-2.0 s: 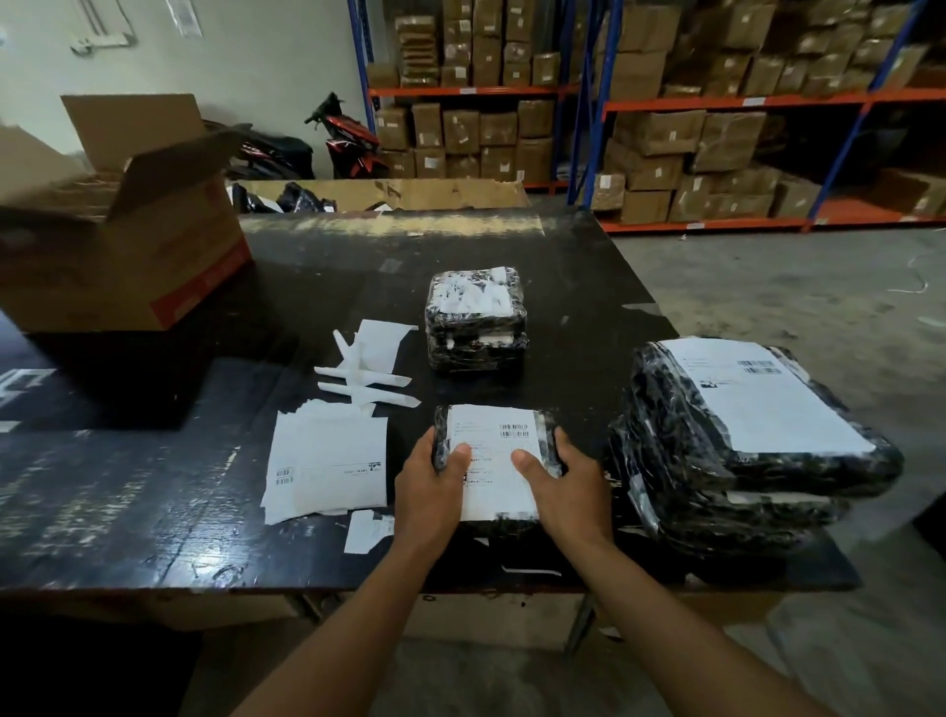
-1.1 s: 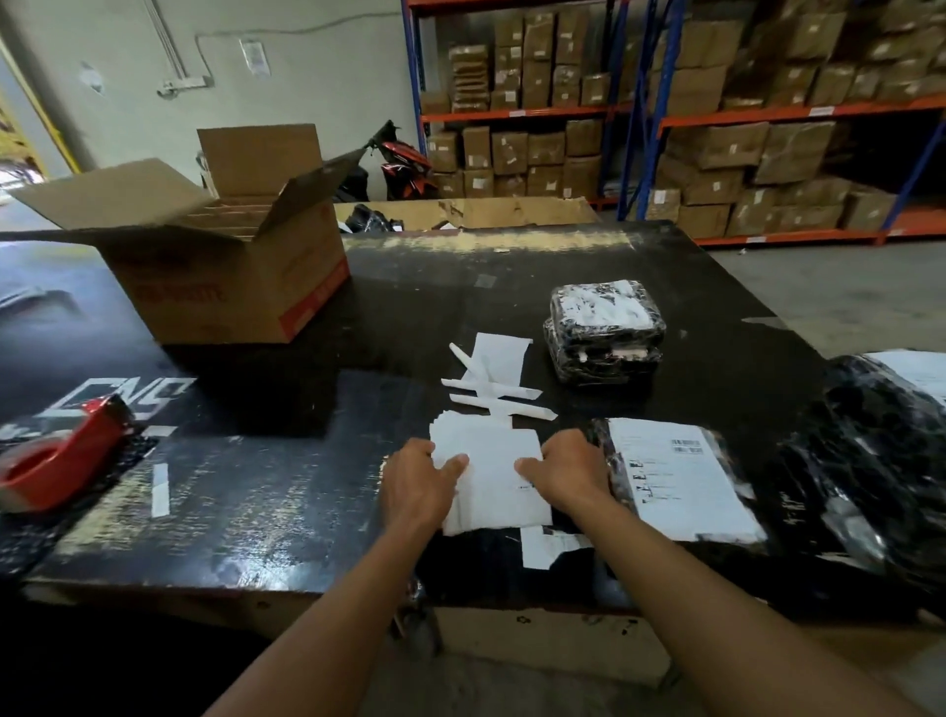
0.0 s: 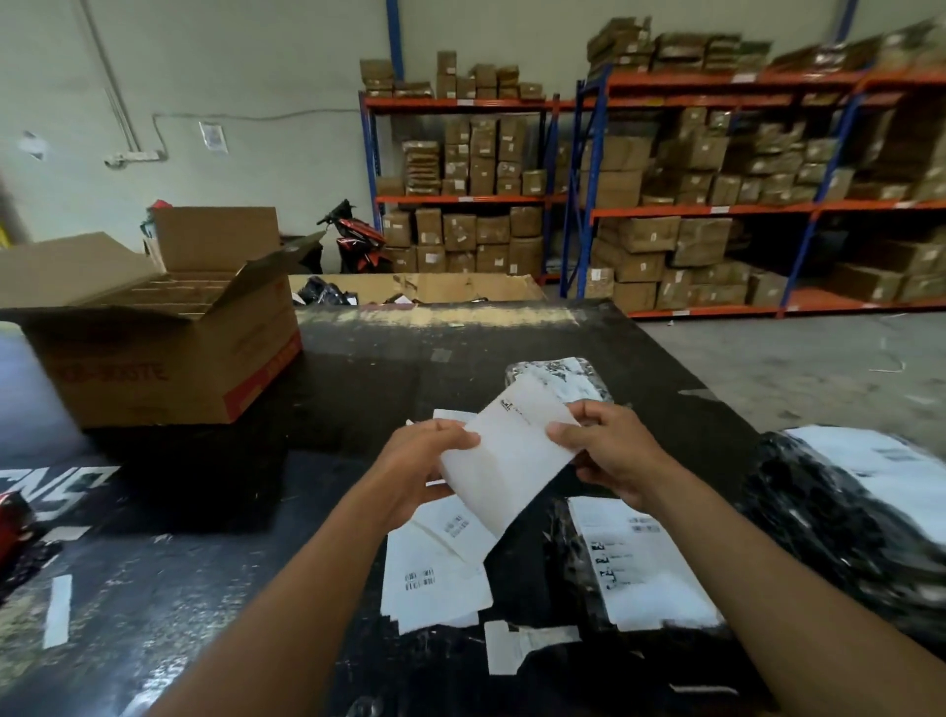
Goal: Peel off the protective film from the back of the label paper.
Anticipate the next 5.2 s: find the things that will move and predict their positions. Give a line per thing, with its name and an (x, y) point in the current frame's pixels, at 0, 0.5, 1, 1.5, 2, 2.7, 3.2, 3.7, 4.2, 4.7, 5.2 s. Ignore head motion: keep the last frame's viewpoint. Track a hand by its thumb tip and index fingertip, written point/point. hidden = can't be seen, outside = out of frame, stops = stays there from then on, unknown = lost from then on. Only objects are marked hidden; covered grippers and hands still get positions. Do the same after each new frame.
white label with small logo: (507, 452) (561, 399) (593, 399) (595, 391) (602, 392) (576, 408) (543, 406) (543, 404) (567, 465) (562, 474) (555, 403)
left hand: (478, 441)/(475, 434) (532, 394)/(530, 397) (544, 408)/(545, 414) (547, 425)/(553, 426) (551, 422)/(563, 426) (569, 408)/(583, 419) (569, 407)/(582, 426) (572, 412)/(586, 425) (561, 416)/(575, 427) (564, 422)/(571, 437) (540, 418)/(541, 417)
right hand: (548, 430)/(550, 427) (562, 438)/(559, 434) (574, 409)/(575, 402) (576, 398)/(579, 394) (581, 401)/(585, 395) (584, 401)/(613, 376) (577, 396)/(572, 413) (577, 399)/(574, 412) (580, 411)/(576, 420) (579, 415)/(574, 429) (591, 398)/(582, 408)

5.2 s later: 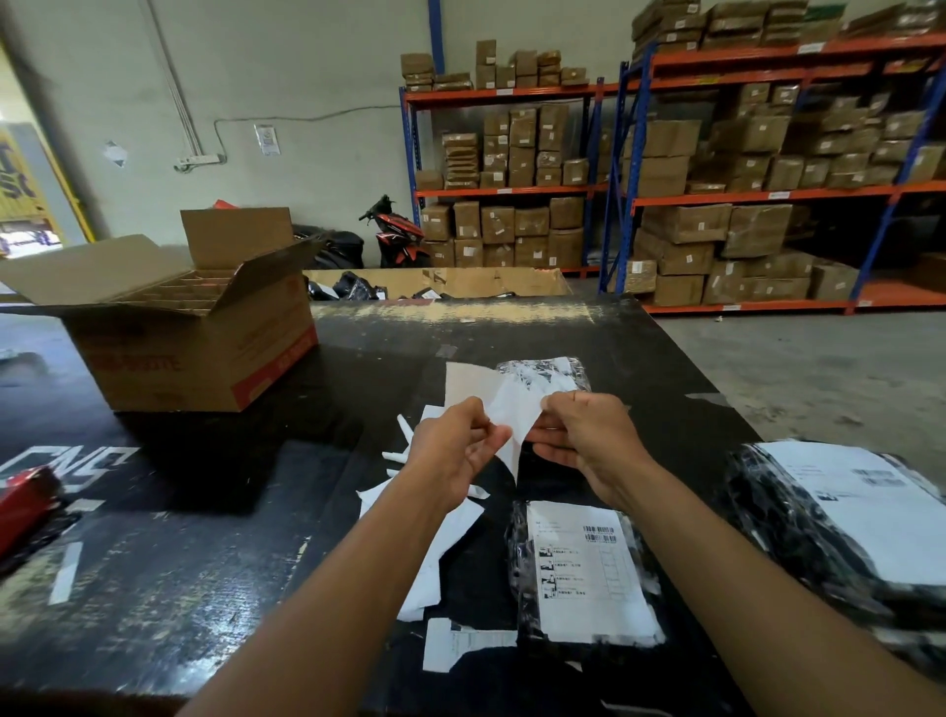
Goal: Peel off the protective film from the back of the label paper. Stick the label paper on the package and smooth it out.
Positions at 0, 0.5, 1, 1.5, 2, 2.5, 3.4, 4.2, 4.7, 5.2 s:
white label with small logo: (498, 407) (511, 399) (467, 375) (482, 386) (528, 369) (462, 352) (476, 354) (536, 352) (541, 348) (541, 374)
white label backing film: hidden hidden (431, 363) (391, 395) (360, 420) (434, 430) (451, 449) stops
left hand: (488, 421)/(490, 420) (518, 410)/(519, 413) (443, 381)/(444, 389) (348, 397)/(350, 399) (352, 409)/(352, 416) (422, 429)/(420, 433) (461, 341)/(452, 336) (502, 355)/(502, 350) (511, 342)/(483, 332) (513, 367)/(485, 363)
right hand: (542, 402)/(533, 412) (562, 405)/(542, 400) (520, 387)/(519, 380) (532, 376)/(530, 367) (548, 347)/(548, 334) (506, 326)/(498, 321) (476, 402)/(469, 398) (556, 340)/(557, 336) (563, 341)/(578, 330) (560, 368)/(585, 355)

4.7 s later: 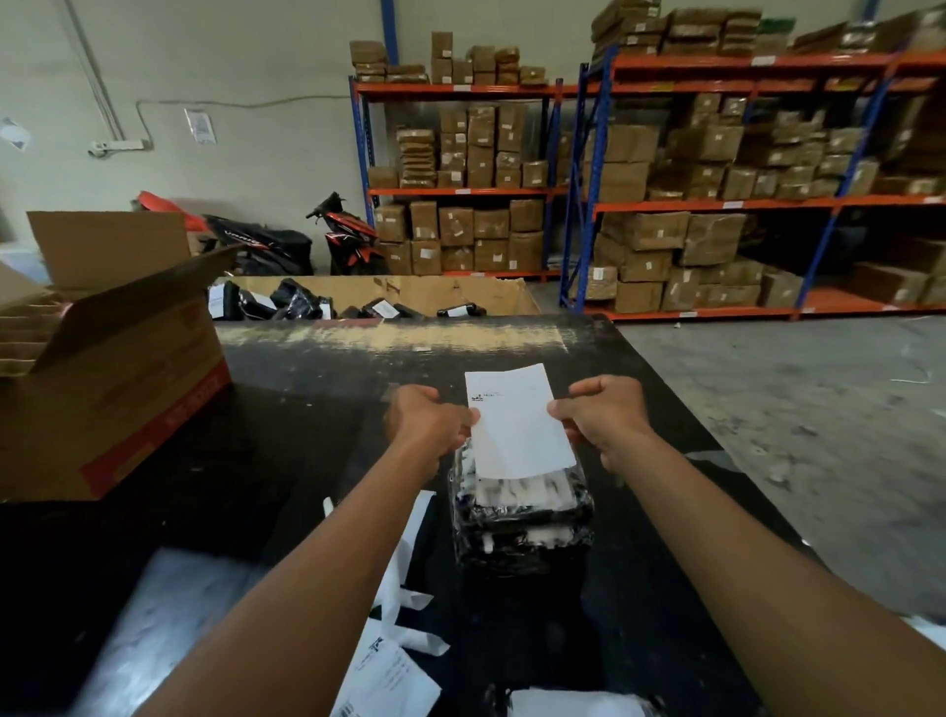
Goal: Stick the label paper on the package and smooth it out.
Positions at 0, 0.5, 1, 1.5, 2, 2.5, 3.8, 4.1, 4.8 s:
white label with small logo: (517, 421) (517, 452) (519, 455) stops
left hand: (477, 413)/(437, 395) (479, 443)/(441, 434) (485, 446)/(425, 428) (487, 450)/(455, 449) (495, 441)/(496, 441) (491, 468)/(497, 438) stops
right hand: (547, 411)/(566, 395) (542, 444)/(574, 425) (545, 445)/(577, 424) (543, 446)/(574, 445) (546, 447)/(576, 458) (525, 427)/(523, 411) (529, 410)/(528, 417) (565, 420)/(577, 449) (532, 475)/(525, 442)

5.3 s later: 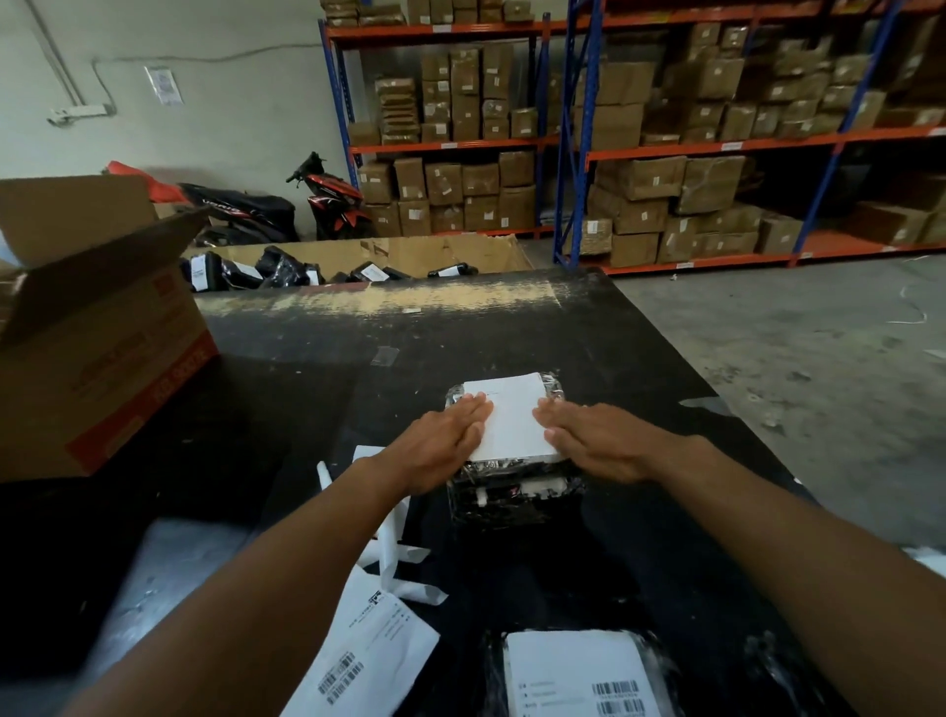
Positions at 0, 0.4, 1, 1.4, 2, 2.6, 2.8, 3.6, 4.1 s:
left hand: (480, 423)/(487, 396) (482, 428)/(487, 398) (480, 427)/(487, 399) (482, 428)/(487, 398) (501, 466)/(512, 415) (456, 517)/(475, 465) (427, 459)/(445, 416) (439, 434)/(457, 409) (449, 389)/(450, 388)
right hand: (548, 430)/(538, 410) (523, 492)/(514, 426) (582, 504)/(587, 471) (535, 423)/(535, 381) (533, 435)/(530, 399) stops

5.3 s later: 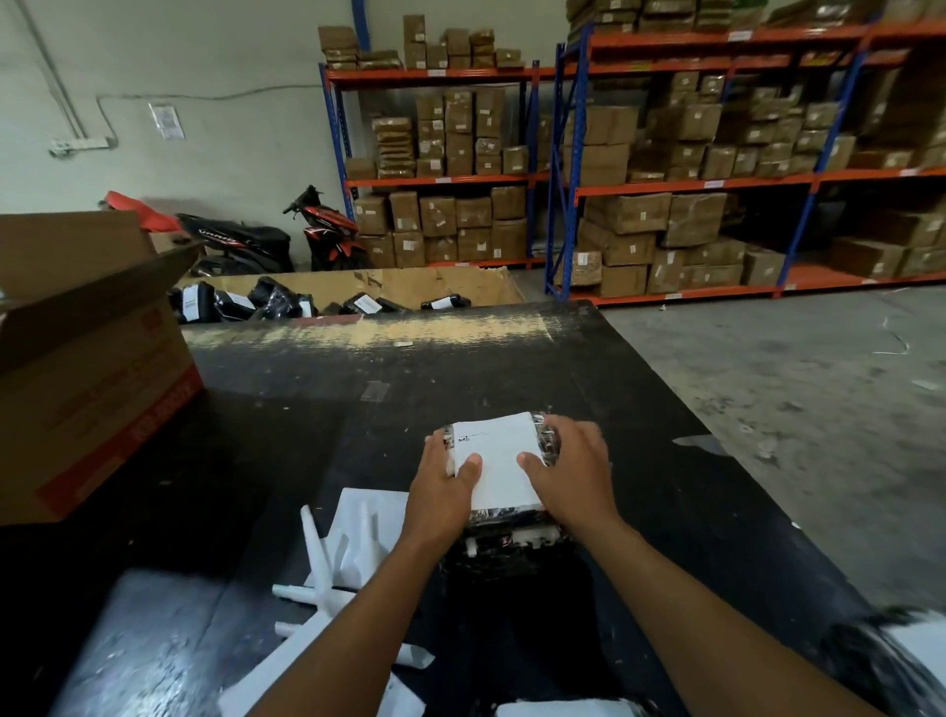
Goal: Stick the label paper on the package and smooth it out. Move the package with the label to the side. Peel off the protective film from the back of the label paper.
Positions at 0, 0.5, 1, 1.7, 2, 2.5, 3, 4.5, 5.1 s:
black wrapped package: (501, 467) (501, 467) (506, 440) (532, 534) outside outside outside outside outside
white label with small logo: (500, 461) (500, 461) (507, 436) (534, 531) outside outside outside outside outside
white label with barcodes: (296, 673) (296, 673) (296, 673) (296, 673) (296, 673) (296, 673) (296, 673) (327, 628) (402, 545)
left hand: (472, 454)/(441, 428) (472, 459)/(449, 435) (474, 434)/(438, 404) (467, 507)/(472, 509) (513, 705)/(516, 688) outside outside (215, 651)/(245, 602) (339, 544)/(335, 535)
right hand: (523, 454)/(546, 424) (525, 457)/(541, 436) (535, 433)/(543, 415) (575, 506)/(584, 520) (653, 715)/outside outside outside/(707, 714) (323, 712)/(347, 659) (410, 586)/(477, 537)

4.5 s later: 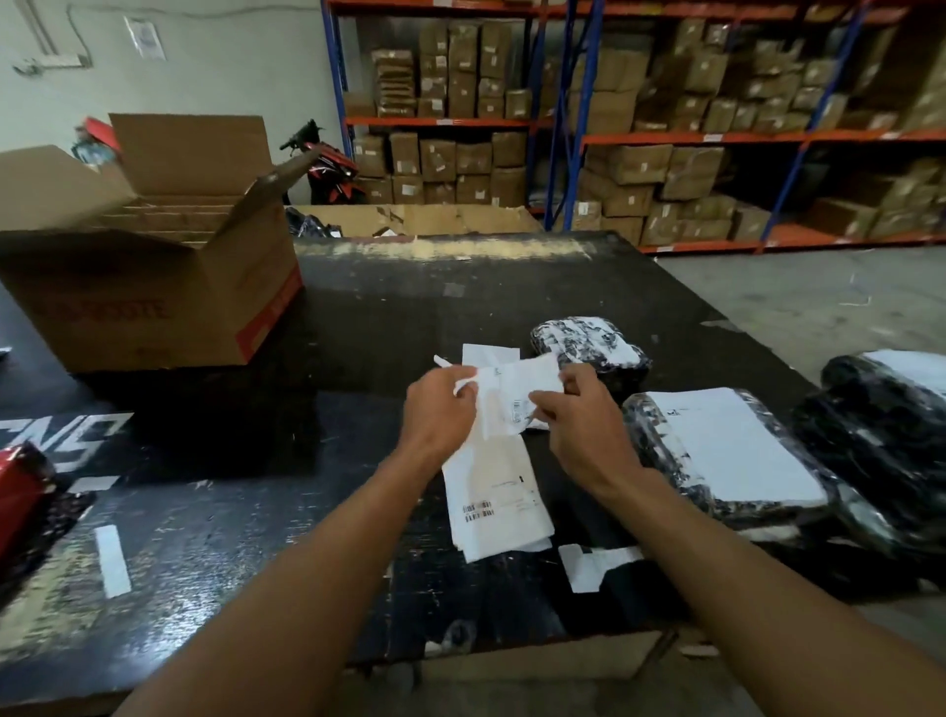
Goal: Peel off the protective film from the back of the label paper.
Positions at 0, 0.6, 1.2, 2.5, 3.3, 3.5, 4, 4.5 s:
white label with barcodes: (506, 396) (568, 333) (634, 271) (658, 251) (644, 342) (636, 346) (615, 319) (600, 297)
left hand: (468, 382)/(470, 365) (564, 303)/(556, 303) (637, 283)/(630, 288) (635, 311)/(644, 315) (657, 286)/(677, 299) (654, 290)/(668, 304) (630, 307)/(640, 310) (639, 293)/(626, 299)
right hand: (540, 410)/(544, 391) (620, 312)/(634, 310) (665, 309)/(662, 301) (677, 291)/(682, 281) (674, 304)/(658, 295) (671, 283)/(655, 302) (678, 283)/(662, 297) (682, 293)/(665, 300)

